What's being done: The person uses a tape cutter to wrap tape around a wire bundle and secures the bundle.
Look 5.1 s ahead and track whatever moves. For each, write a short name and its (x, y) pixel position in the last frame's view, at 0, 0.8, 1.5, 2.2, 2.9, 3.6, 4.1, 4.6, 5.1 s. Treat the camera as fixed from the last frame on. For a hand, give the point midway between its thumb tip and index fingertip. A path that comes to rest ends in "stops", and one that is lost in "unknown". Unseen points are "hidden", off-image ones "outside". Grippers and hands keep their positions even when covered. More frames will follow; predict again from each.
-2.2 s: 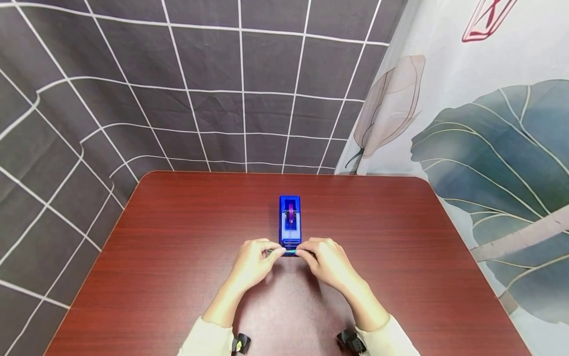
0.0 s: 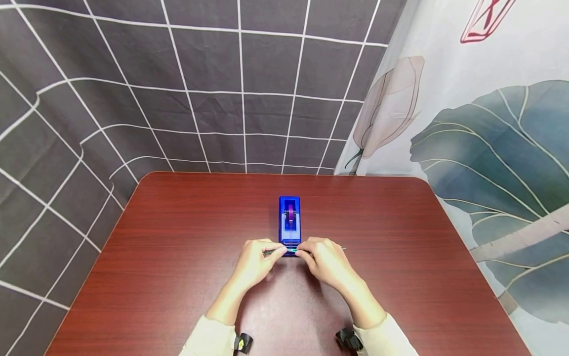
green wire bundle: (291, 250) (292, 247) (291, 248) (290, 247) (291, 247) (292, 247) (292, 256) (292, 267) (291, 277)
left hand: (289, 251) (290, 248) (291, 249) (286, 242) (286, 245) (287, 248) (288, 257) (287, 269) (288, 280)
right hand: (301, 254) (301, 251) (300, 251) (301, 250) (304, 249) (304, 249) (304, 258) (303, 270) (304, 283)

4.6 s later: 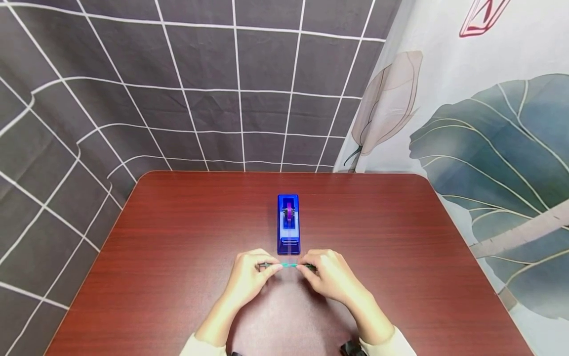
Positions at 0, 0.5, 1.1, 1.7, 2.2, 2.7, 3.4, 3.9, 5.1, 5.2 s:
left hand: (285, 267) (286, 278) (285, 279) (283, 279) (286, 275) (285, 276) (286, 273) (284, 271) stops
right hand: (301, 269) (302, 282) (301, 282) (297, 278) (299, 278) (297, 276) (297, 275) (295, 274) stops

